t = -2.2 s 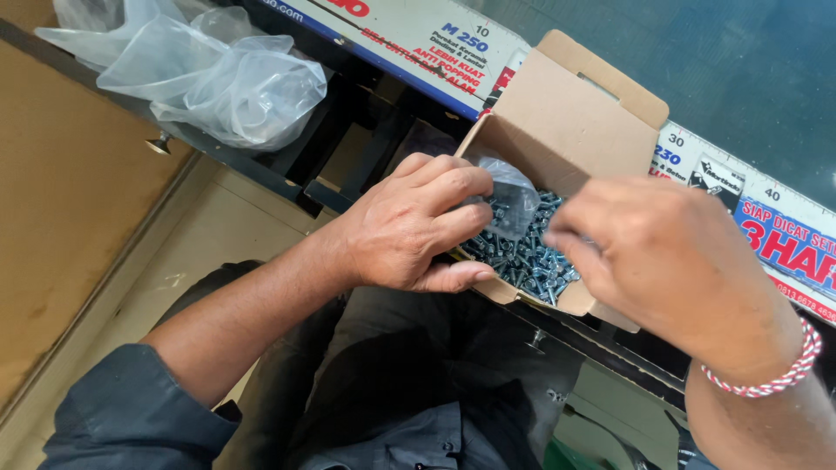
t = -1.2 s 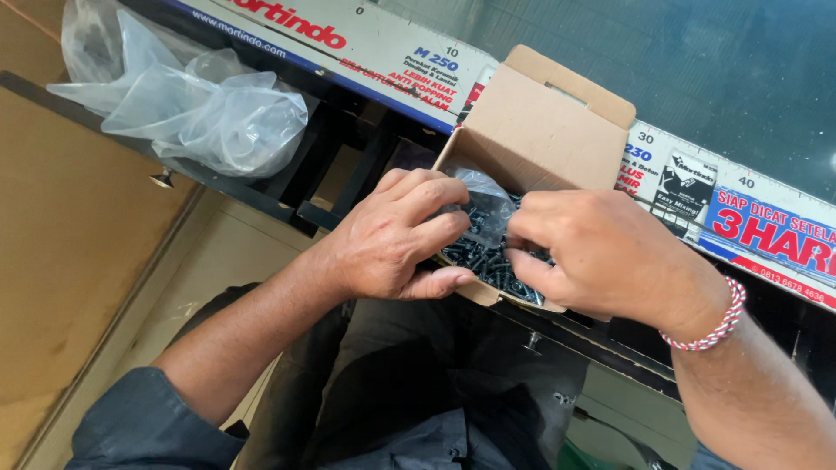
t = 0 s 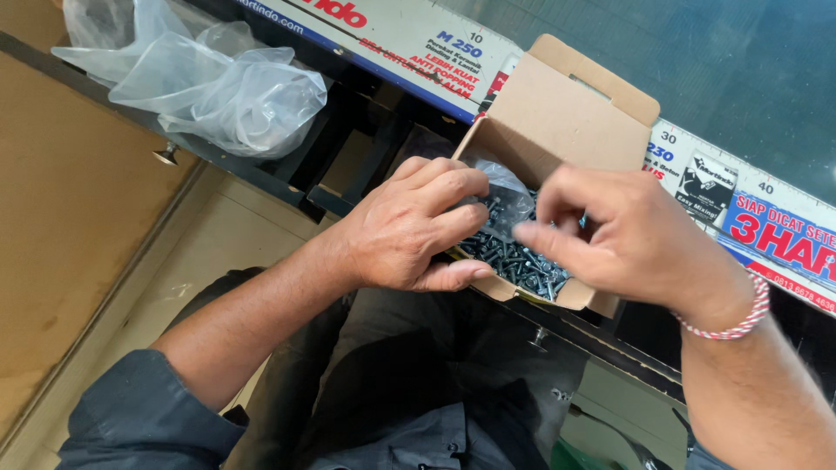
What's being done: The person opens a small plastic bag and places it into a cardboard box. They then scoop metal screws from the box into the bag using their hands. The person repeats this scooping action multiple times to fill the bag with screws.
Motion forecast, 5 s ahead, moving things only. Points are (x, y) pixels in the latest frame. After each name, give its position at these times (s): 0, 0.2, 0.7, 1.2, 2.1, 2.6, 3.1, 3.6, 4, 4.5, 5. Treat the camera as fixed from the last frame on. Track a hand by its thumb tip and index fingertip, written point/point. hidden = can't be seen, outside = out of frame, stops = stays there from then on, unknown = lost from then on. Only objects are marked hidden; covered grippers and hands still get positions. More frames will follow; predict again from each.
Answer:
small clear plastic bag: (503, 196) (507, 201) (508, 202) (500, 199) (510, 198) (517, 184) (517, 184) (517, 182) (508, 175) (509, 174) (515, 181)
left hand: (489, 271)/(474, 222) (491, 271)/(474, 223) (492, 272)/(474, 223) (492, 271)/(474, 223) (494, 268)/(478, 219) (499, 261)/(485, 215) stops
right hand: (521, 245)/(542, 226) (527, 284)/(537, 268) (536, 289)/(545, 290) (522, 226)/(513, 211) (567, 254)/(576, 275) (546, 252)/(570, 266) (537, 267)/(548, 258) (542, 271)/(570, 277) (529, 211)/(532, 203) (533, 208)/(530, 178) (539, 279)/(566, 270)

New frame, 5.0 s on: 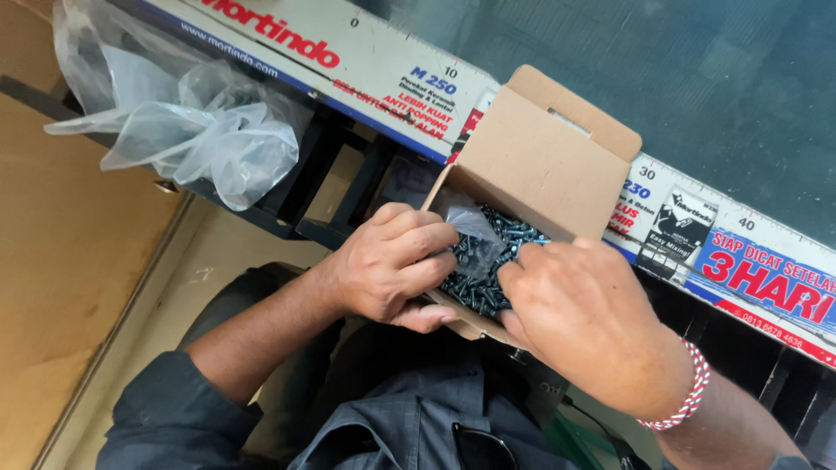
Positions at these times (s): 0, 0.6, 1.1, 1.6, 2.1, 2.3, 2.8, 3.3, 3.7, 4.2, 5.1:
small clear plastic bag: (473, 238) (470, 235) (461, 235) (475, 241) (469, 241) (464, 239) (465, 241) (474, 241) (468, 233) (456, 242) (471, 237)
right hand: (506, 312)/(530, 307) (498, 284)/(510, 291) (483, 277)/(483, 270) (513, 306)/(531, 316) (509, 291)/(519, 290) (486, 280)/(488, 264) (485, 281)/(497, 254) (507, 304)/(531, 320) (493, 289)/(495, 283) (484, 258)/(476, 244) (506, 310)/(528, 310)

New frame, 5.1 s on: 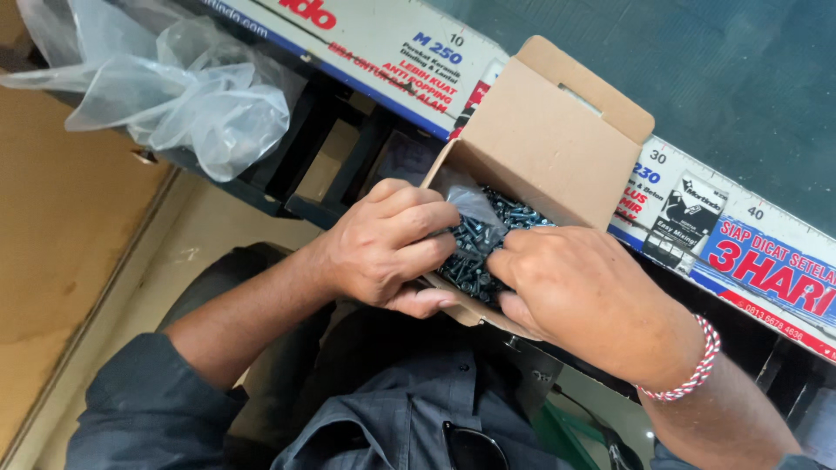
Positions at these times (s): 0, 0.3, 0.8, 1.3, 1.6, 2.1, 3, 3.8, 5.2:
right hand: (506, 296)/(528, 296) (509, 292)/(535, 300) (505, 284)/(515, 272) (503, 296)/(528, 305) (494, 277)/(482, 232) (500, 300)/(523, 302) (494, 298)/(524, 300) (506, 306)/(531, 300) (506, 294)/(533, 289)

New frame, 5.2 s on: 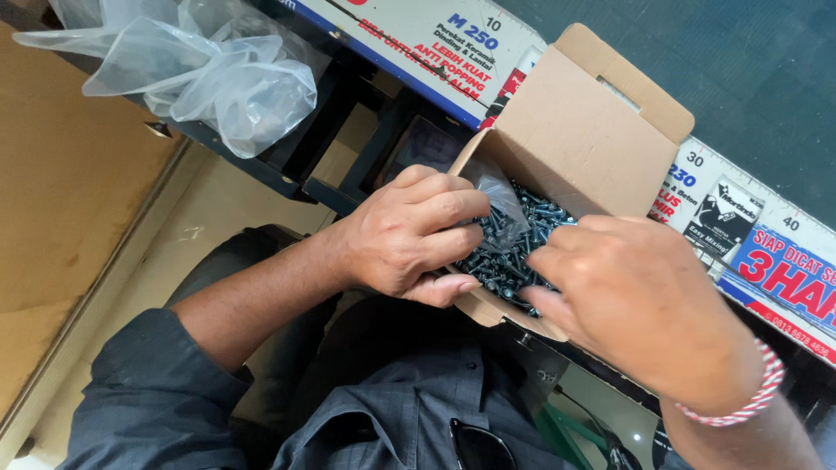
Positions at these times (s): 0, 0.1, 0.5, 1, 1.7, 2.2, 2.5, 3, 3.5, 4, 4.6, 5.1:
right hand: (530, 291)/(559, 288) (526, 299)/(559, 299) (521, 288)/(565, 296) (507, 293)/(532, 298) (514, 288)/(543, 293) (520, 281)/(554, 290) (518, 246)/(522, 221) (497, 288)/(524, 291) (493, 290)/(527, 295) (490, 288)/(525, 296) (524, 274)/(536, 265) (527, 288)/(544, 295)

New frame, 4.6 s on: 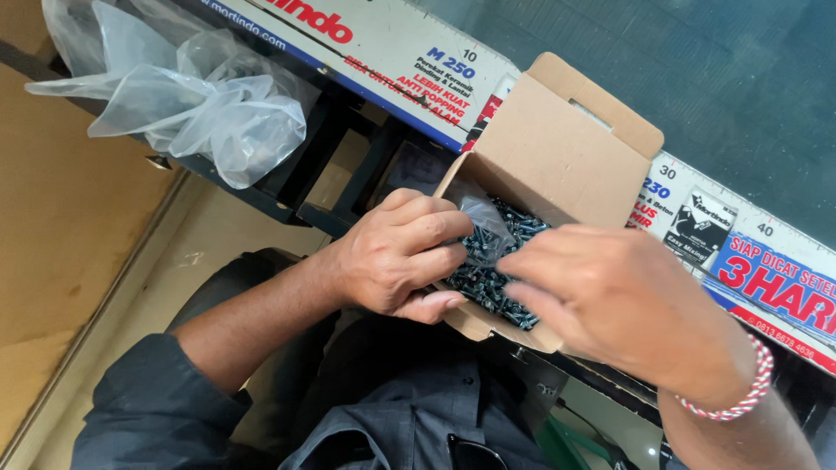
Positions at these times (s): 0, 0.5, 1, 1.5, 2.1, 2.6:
right hand: (508, 290)/(519, 281) (515, 303)/(531, 310) (525, 306)/(548, 313) (517, 293)/(535, 290) (504, 262)/(499, 265) (502, 254)/(518, 237)

